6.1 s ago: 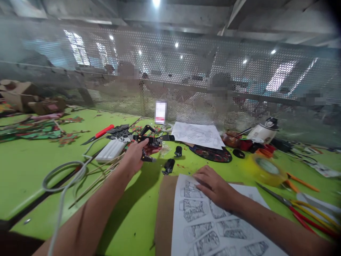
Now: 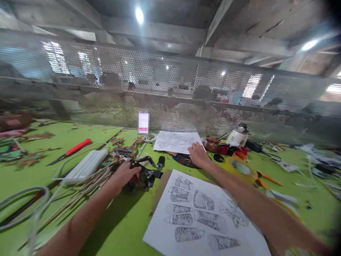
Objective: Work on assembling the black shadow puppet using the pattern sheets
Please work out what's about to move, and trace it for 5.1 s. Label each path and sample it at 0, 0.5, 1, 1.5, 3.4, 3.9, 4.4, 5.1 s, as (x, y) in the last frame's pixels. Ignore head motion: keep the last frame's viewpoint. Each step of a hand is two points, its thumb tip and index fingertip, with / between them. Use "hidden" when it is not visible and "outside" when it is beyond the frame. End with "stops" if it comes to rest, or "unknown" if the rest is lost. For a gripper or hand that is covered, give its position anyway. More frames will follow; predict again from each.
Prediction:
stack of white pattern sheets: (178, 142) (178, 141) (180, 140) (180, 138) (178, 141) (178, 141) (178, 141) (184, 131)
roll of yellowish clear tape: (240, 170) (240, 170) (240, 170) (240, 170) (252, 159) (239, 168) (236, 166) (236, 166)
right hand: (190, 153)/(190, 153) (190, 151)/(190, 153) (194, 136)/(193, 138) (195, 133)/(195, 135) (253, 160)/(251, 148) (226, 168)/(222, 161) (200, 148)/(199, 150) (201, 130)/(201, 132)

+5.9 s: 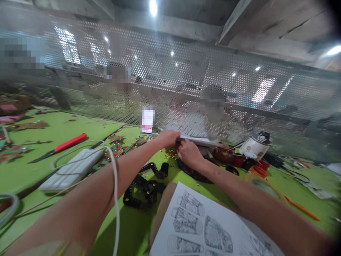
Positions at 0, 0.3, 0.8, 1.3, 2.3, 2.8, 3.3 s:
stack of white pattern sheets: (196, 139) (197, 137) (195, 134) (196, 133) (196, 136) (197, 146) (189, 152)
blue and black utility knife: hidden hidden (187, 166) (201, 156) (195, 169) (194, 172) (199, 176)
left hand: (177, 141)/(177, 139) (177, 139)/(177, 140) (177, 132)/(178, 134) (176, 130)/(178, 131) (174, 136)/(177, 137) (173, 145)/(179, 142) (137, 139)/(140, 138)
right hand: (179, 151)/(180, 152) (184, 140)/(187, 141) (188, 176)/(187, 163) (202, 167)/(197, 153) (200, 177)/(194, 170) (200, 182)/(195, 170) (209, 189)/(204, 181)

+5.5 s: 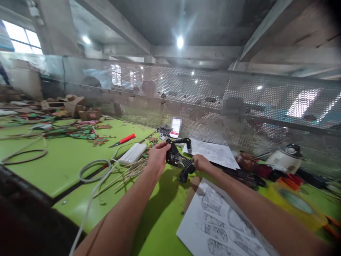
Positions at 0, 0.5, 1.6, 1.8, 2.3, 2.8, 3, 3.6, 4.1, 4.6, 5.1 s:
black shadow puppet body with jointed arms: (175, 155) (173, 156) (168, 146) (180, 157) (189, 167) (193, 169) (199, 176) (208, 175) (210, 176) (207, 177) (203, 173)
black puppet leg piece: hidden (203, 159) (197, 171) (205, 175) (213, 197) (214, 205) (215, 198) (225, 202) (224, 209) (217, 217) (216, 217)
black puppet leg piece: hidden (206, 162) (201, 172) (209, 177) (221, 202) (221, 211) (222, 205) (232, 206) (232, 211) (225, 216) (222, 214)
left hand: (171, 145)/(167, 142) (171, 143)/(167, 141) (167, 138)/(164, 137) (180, 148)/(177, 147) (191, 157)/(190, 155) (194, 157)/(192, 157) (191, 159)/(185, 160) (214, 182)/(211, 180) (218, 187)/(218, 185) (214, 185)/(214, 186) (211, 188)/(212, 186)
right hand: (186, 160)/(190, 163) (200, 156)/(200, 157) (195, 164)/(196, 162) (204, 169)/(202, 165) (209, 189)/(206, 188) (208, 193)/(205, 195) (210, 188)/(209, 191) (224, 190)/(218, 194) (227, 193)/(222, 203) (226, 198)/(220, 200) (230, 199)/(227, 205)

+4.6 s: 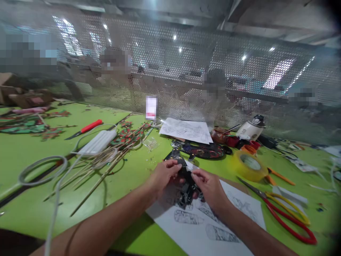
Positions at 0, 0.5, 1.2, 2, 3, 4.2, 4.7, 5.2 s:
black shadow puppet body with jointed arms: (177, 158) (174, 155) (176, 164) (172, 160) (173, 156) (165, 152) (160, 155) (160, 155)
left hand: (183, 165)/(183, 166) (180, 168)/(181, 166) (189, 175)/(186, 176) (187, 176)/(187, 173) (178, 160)/(173, 170) (164, 153)/(161, 163) (186, 173)/(182, 173) (187, 176)/(189, 177)
right hand: (192, 175)/(189, 176) (195, 175)/(193, 180) (195, 176)/(193, 170) (180, 163)/(180, 156) (182, 165)/(180, 161) (193, 167)/(194, 166) (196, 179)/(196, 179) (195, 179)/(194, 180)

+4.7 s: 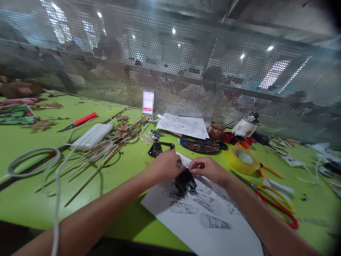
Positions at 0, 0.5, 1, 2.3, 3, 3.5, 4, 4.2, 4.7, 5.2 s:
black shadow puppet body with jointed arms: (157, 149) (157, 149) (157, 149) (157, 149) (157, 149) (157, 149) (157, 149) (153, 153) (166, 156) (168, 153)
black puppet leg piece: (181, 183) (182, 183) (174, 183) (175, 190) (173, 183) (152, 157) (149, 177) (150, 175) (166, 174) (174, 174)
black puppet leg piece: (190, 181) (190, 181) (188, 178) (188, 187) (187, 178) (176, 184) stops
left hand: (182, 167)/(179, 166) (183, 169)/(185, 170) (186, 171)/(185, 166) (184, 173)/(185, 173) (181, 165)/(180, 167) (158, 151)/(160, 147) (149, 173)/(158, 171) (151, 169)/(158, 167) (170, 166)/(175, 166) (181, 162)/(177, 164)
right hand: (191, 172)/(192, 172) (191, 172)/(189, 173) (191, 168)/(189, 170) (189, 172)/(188, 175) (193, 166)/(194, 170) (172, 156)/(168, 157) (156, 158)/(158, 154) (161, 160)/(162, 156) (178, 160)/(177, 158) (179, 165)/(179, 162)

